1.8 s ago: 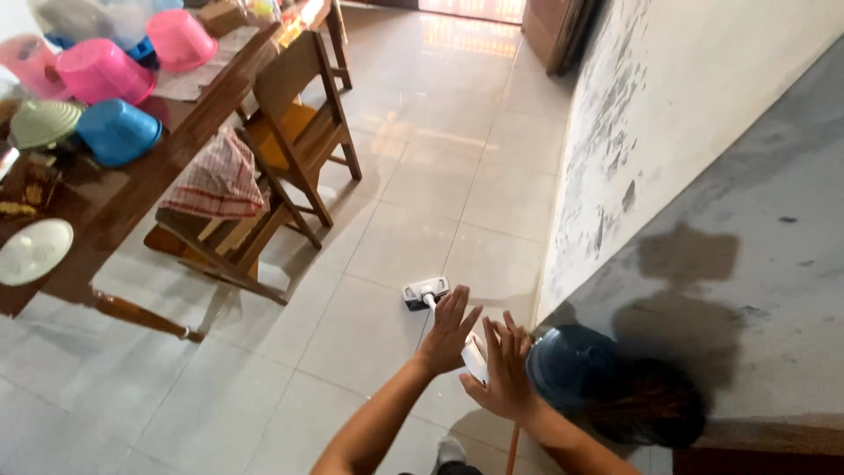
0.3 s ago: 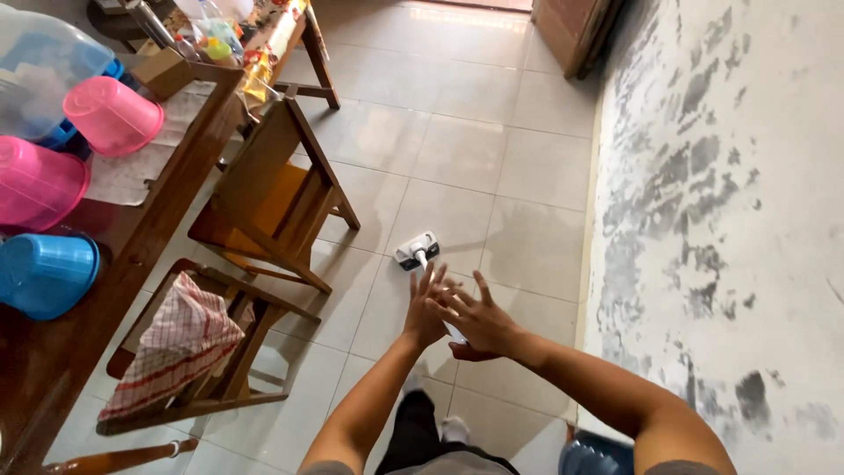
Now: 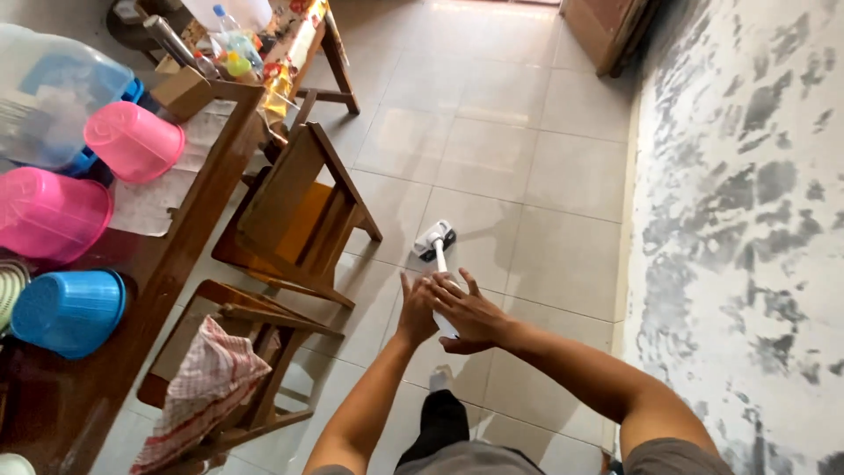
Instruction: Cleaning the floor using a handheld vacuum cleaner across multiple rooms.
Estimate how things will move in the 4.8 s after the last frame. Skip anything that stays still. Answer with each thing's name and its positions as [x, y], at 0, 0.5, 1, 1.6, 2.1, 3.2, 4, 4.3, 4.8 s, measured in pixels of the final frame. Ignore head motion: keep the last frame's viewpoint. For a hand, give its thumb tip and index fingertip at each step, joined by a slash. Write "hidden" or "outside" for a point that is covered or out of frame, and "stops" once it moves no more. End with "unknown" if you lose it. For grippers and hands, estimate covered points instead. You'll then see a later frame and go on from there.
white stick vacuum cleaner: [444, 282] [448, 233] [458, 167] [442, 84] [450, 62] outside outside outside outside
left hand: [449, 307]/[451, 283] [463, 262]/[482, 249] [466, 195]/[473, 182] [438, 107]/[441, 102] [460, 92]/[467, 87] outside outside outside outside
right hand: [443, 343]/[426, 295] [441, 275]/[472, 235] [457, 213]/[466, 169] [430, 118]/[427, 83] [451, 90]/[468, 69] outside outside outside outside

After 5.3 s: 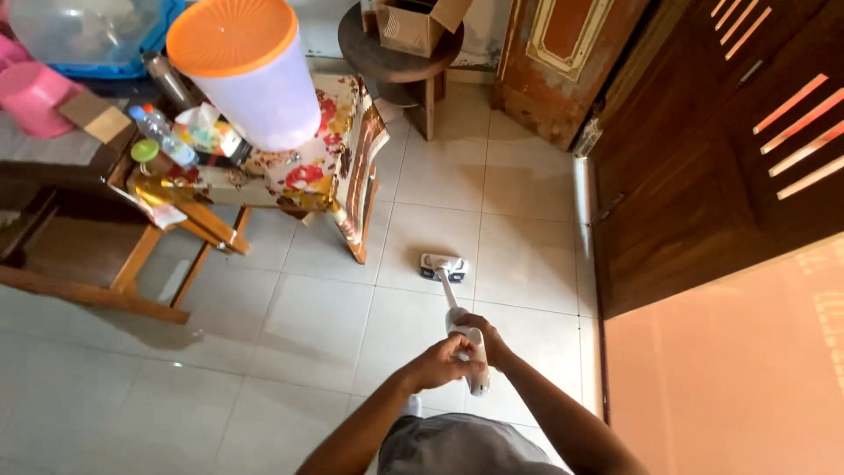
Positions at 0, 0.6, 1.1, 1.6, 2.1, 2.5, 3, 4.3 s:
white stick vacuum cleaner: [458, 319] [489, 345] [491, 306] [489, 285] [484, 245] [511, 232] [518, 166] [509, 103]
left hand: [482, 370]/[474, 358] [527, 394]/[506, 366] [534, 344]/[507, 329] [519, 318]/[502, 297] [515, 253]/[491, 246] [544, 243]/[531, 235] [543, 162]/[532, 160] [534, 73]/[543, 84]
right hand: [455, 349]/[454, 323] [490, 361]/[484, 348] [490, 305]/[481, 312] [485, 315]/[481, 300] [481, 271]/[476, 261] [503, 236]/[502, 245] [527, 194]/[517, 185] [514, 121]/[510, 125]

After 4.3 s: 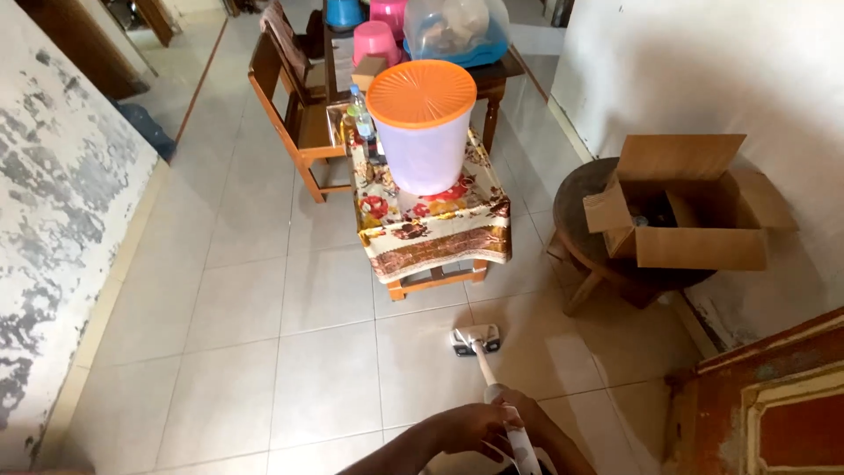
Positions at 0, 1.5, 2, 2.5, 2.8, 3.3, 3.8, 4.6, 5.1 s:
white stick vacuum cleaner: [494, 393] [398, 384] [322, 373] [244, 316] [191, 307] [147, 270] [156, 222] [151, 165] [174, 138]
left hand: [513, 408]/[524, 428] [427, 431]/[416, 403] [354, 394]/[345, 371] [279, 355]/[239, 324] [201, 352]/[177, 320] [142, 308]/[134, 281] [168, 249]/[153, 250] [147, 180]/[159, 177] [184, 150]/[191, 147]
right hand: [496, 411]/[495, 409] [412, 399]/[404, 394] [344, 383]/[337, 379] [251, 342]/[250, 333] [237, 319]/[236, 318] [165, 289]/[169, 294] [143, 241]/[149, 236] [134, 202]/[149, 172] [178, 165]/[188, 143]

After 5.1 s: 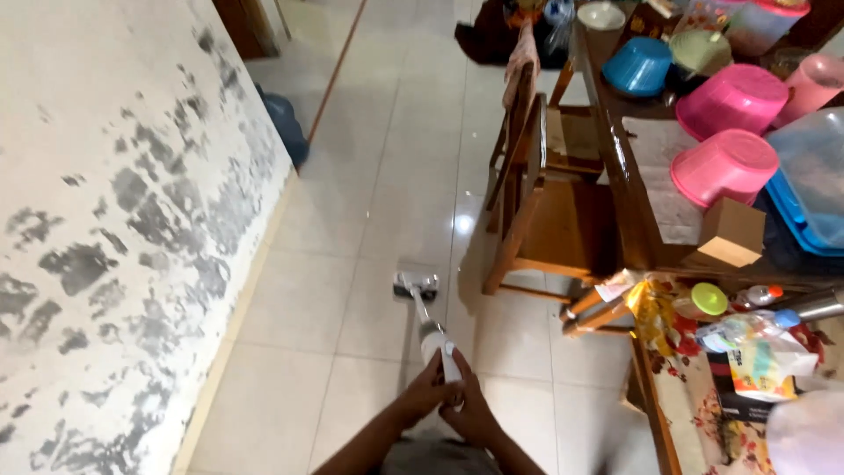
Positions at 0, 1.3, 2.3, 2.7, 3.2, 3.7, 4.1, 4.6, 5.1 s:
white stick vacuum cleaner: [433, 335] [398, 211] [400, 141] [397, 92] [385, 63] [382, 48] [370, 19] outside outside
left hand: [459, 382]/[449, 347] [409, 243]/[405, 239] [397, 159]/[399, 166] [383, 125]/[389, 132] [379, 67]/[387, 72] [383, 63]/[387, 64] [361, 23]/[362, 36] [367, 1]/[370, 17] outside/[349, 1]
right hand: [446, 406]/[456, 352] [399, 257]/[404, 216] [399, 161]/[416, 161] [397, 110]/[402, 100] [383, 78]/[391, 77] [382, 58]/[384, 57] [359, 27]/[364, 24] [379, 6]/[376, 6] outside

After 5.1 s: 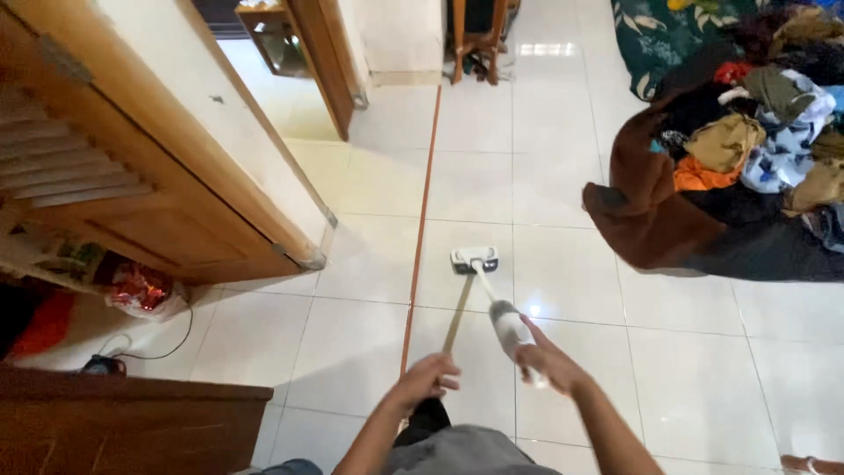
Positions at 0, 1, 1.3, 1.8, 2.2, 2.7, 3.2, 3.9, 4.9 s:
white stick vacuum cleaner: [502, 314] [485, 197] [483, 196] [495, 155] [476, 116] [483, 105] [480, 63] [465, 36] [502, 166]
left hand: [452, 374]/[458, 375] [455, 231]/[460, 240] [467, 193]/[473, 202] [467, 146]/[472, 156] [453, 125]/[457, 133] [475, 104]/[476, 105] [447, 69]/[447, 70] [445, 44]/[449, 47] [468, 112]/[471, 113]
right hand: [520, 365]/[523, 325] [493, 200]/[495, 194] [486, 215]/[497, 212] [511, 168]/[523, 170] [481, 119]/[495, 122] [488, 118]/[504, 123] [488, 62]/[490, 69] [467, 31]/[470, 41] [526, 184]/[525, 196]

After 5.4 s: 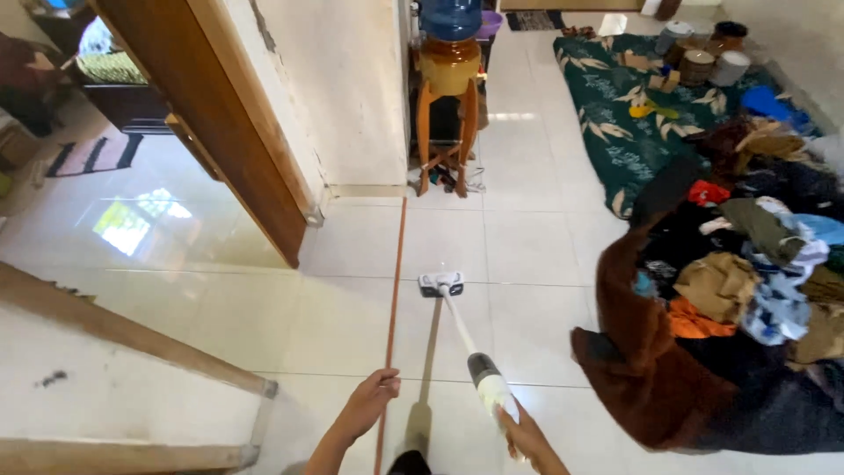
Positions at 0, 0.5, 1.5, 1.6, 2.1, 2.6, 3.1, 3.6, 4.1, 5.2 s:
white stick vacuum cleaner: [481, 368] outside [426, 325] [423, 317] [437, 276] [439, 196] [456, 257] [448, 283] [450, 334] [440, 401]
left hand: [398, 388]/[402, 373] outside/[537, 457] [415, 370]/[421, 333] [400, 346]/[408, 322] [381, 224]/[381, 200] [410, 184]/[412, 181] [407, 215]/[402, 211] [354, 285]/[351, 270] [323, 326]/[326, 319] [428, 459]/[433, 439]
right hand: [498, 409]/[508, 397] outside/[570, 473] [427, 379]/[450, 353] [423, 361]/[448, 340] [443, 303]/[455, 294] [442, 209]/[447, 207] [475, 278]/[476, 283] [452, 308]/[457, 324] [463, 368]/[468, 385] [454, 470]/[479, 424]

